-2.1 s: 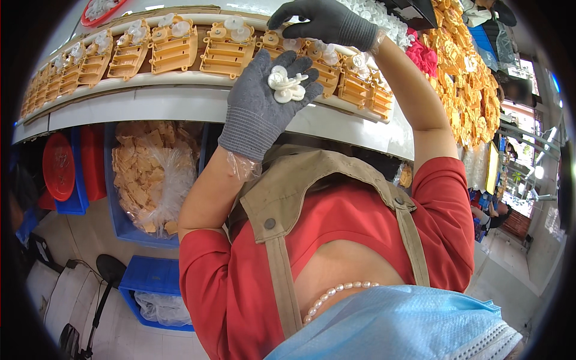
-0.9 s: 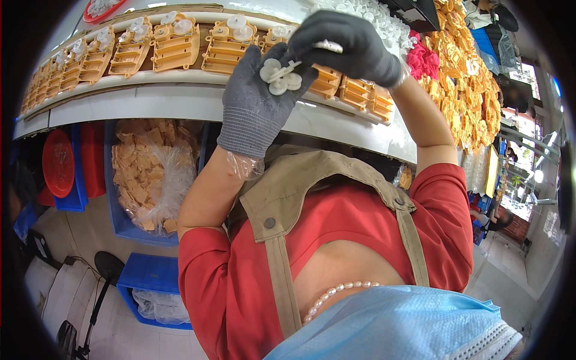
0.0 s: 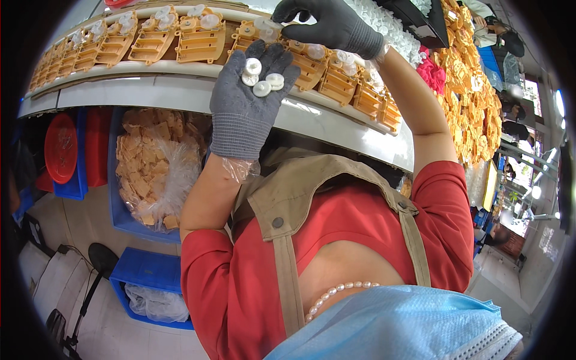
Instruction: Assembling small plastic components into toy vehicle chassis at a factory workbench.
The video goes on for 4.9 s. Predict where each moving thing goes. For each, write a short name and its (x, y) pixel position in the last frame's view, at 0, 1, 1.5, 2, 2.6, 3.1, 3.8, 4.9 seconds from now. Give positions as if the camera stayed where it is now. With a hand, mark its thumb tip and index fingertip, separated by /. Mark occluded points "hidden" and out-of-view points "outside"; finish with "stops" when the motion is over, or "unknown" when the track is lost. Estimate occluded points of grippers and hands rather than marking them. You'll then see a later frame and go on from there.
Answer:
handful of white plastic gears: (262, 80) (259, 86) (259, 85) (252, 79) (246, 80) (230, 76) stops
small white gear: (253, 66) (260, 56) (261, 53) (252, 47) hidden hidden hidden hidden
small white gear: hidden hidden hidden hidden (248, 49) (229, 43) stops
left hand: (237, 50)/(264, 42) (253, 59)/(257, 51) (250, 58)/(258, 48) (234, 52)/(247, 48) (229, 53)/(246, 46) (210, 50)/(227, 40) (208, 50)/(221, 39) (207, 50)/(222, 39)
right hand: (292, 26)/(286, 12) (267, 20)/(259, 8) (263, 24)/(254, 11) (264, 46)/(252, 36) (216, 5)/(205, 4) (220, 8)/(204, 4) (224, 2)/outside (233, 6)/outside

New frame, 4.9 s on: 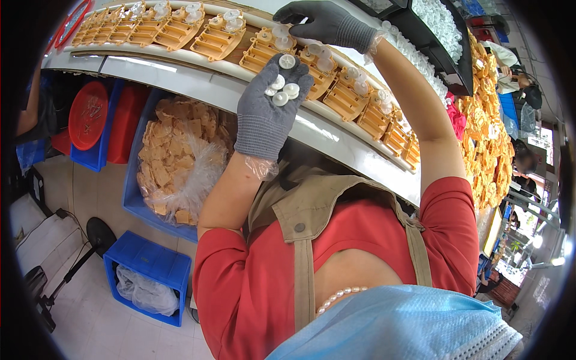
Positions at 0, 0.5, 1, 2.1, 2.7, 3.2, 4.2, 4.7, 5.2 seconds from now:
handful of white plastic gears: (282, 90) (283, 89) (277, 89) (273, 88) (268, 84) (245, 81) (233, 80) (232, 76) (221, 73)
left hand: (268, 63)/(282, 56) (267, 65)/(287, 54) (261, 64)/(277, 55) (246, 58)/(275, 53) (245, 58)/(271, 45) (219, 61)/(240, 46) (206, 64)/(225, 49) (203, 63)/(225, 47) (190, 55)/(215, 40)
right hand: (296, 27)/(285, 15) (299, 62)/(291, 53) (290, 24)/(282, 11) (280, 70)/(264, 58) (285, 60)/(280, 51) (244, 22)/(235, 13) (232, 11)/(230, 6) (228, 57)/(210, 49) (203, 13)/(197, 5)

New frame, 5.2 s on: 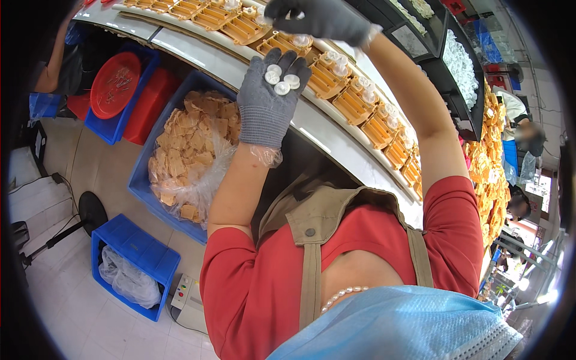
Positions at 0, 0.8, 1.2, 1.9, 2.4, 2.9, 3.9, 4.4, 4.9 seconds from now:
handful of white plastic gears: (281, 80) (278, 83) (278, 82) (253, 70) (259, 69) (246, 61) (229, 65) (229, 66) (208, 59)
left hand: (258, 55)/(281, 48) (251, 61)/(276, 53) (251, 62)/(275, 52) (223, 52)/(248, 39) (233, 47)/(255, 35) (223, 44)/(243, 32) (206, 50)/(221, 40) (205, 52)/(221, 40) (182, 52)/(202, 34)
right hand: (280, 20)/(274, 10) (266, 4)/outside (263, 4)/outside (272, 65)/(257, 52) (272, 61)/(260, 50) (266, 43)/(254, 33) outside outside (224, 50)/(210, 41)

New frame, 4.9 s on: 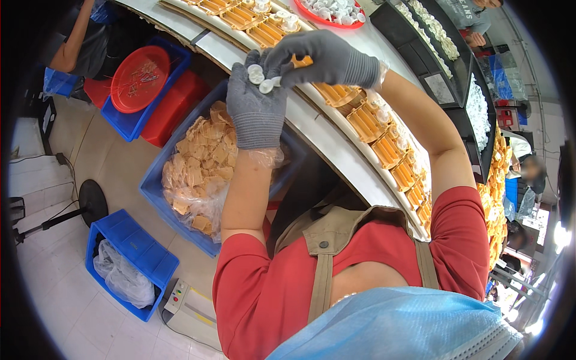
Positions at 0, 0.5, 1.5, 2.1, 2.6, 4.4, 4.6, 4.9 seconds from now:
left hand: (235, 65)/(259, 50) (248, 59)/(268, 49) (243, 68)/(257, 55) (241, 72)/(257, 57) (242, 74)/(257, 59) (419, 37)/(424, 24) (481, 73)/(479, 93) (480, 100)/(489, 131)
right hand: (284, 76)/(270, 61) (287, 60)/(280, 53) outside outside outside (456, 270)/(455, 258) (439, 291)/(438, 280) (423, 329)/(426, 323)

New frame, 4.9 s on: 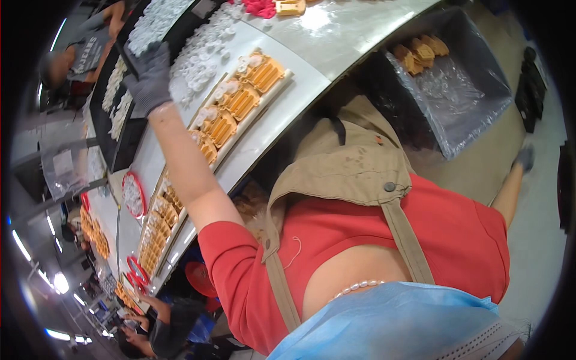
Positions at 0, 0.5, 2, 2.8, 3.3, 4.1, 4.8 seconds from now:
orange chassis with white gears: (263, 71) (263, 71) (263, 71) (258, 72) (271, 43) (267, 45) (250, 49)
orange plastic chassis cover: hidden hidden hidden hidden hidden outside (270, 28)
left hand: (120, 80)/(137, 48) (108, 98)/(127, 75) (155, 108)/(160, 98) (247, 85)/(246, 78) (251, 57)/(251, 52) (236, 51)/(266, 38) (224, 60)/(258, 38)
right hand: (491, 40)/(482, 31) (447, 15)/(437, 9) (403, 140)/(396, 137) (265, 63)/(263, 56) (292, 41)/(276, 36) outside (295, 32)/(282, 24)

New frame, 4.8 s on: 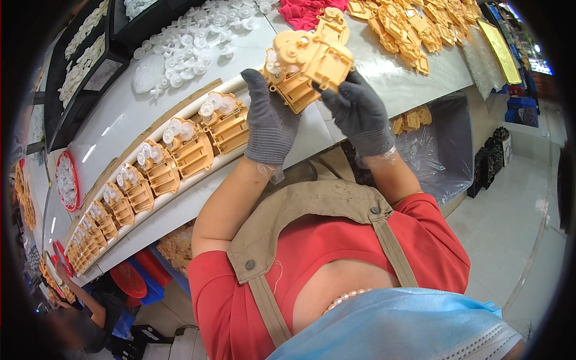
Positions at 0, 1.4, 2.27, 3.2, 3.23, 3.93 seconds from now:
orange chassis with white gears: (290, 83) (298, 93) (319, 103) (421, 125) (417, 123) hidden
orange chassis with white gears: (225, 122) (225, 122) (225, 122) (238, 118) (233, 120) (264, 102)
orange plastic chassis cover: (315, 58) (299, 78) (323, 94) (425, 121) (420, 120) hidden
left hand: (243, 72)/(287, 56) (297, 77)/(294, 63) (337, 114)/(314, 74) (231, 118)/(214, 99) (216, 120)/(197, 103) (263, 107)/(220, 67)
right hand: (343, 84)/(328, 59) (325, 86)/(323, 78) (363, 60)/(331, 68) (434, 122)/(427, 115) (426, 121)/(418, 117) (319, 30)/(350, 3)

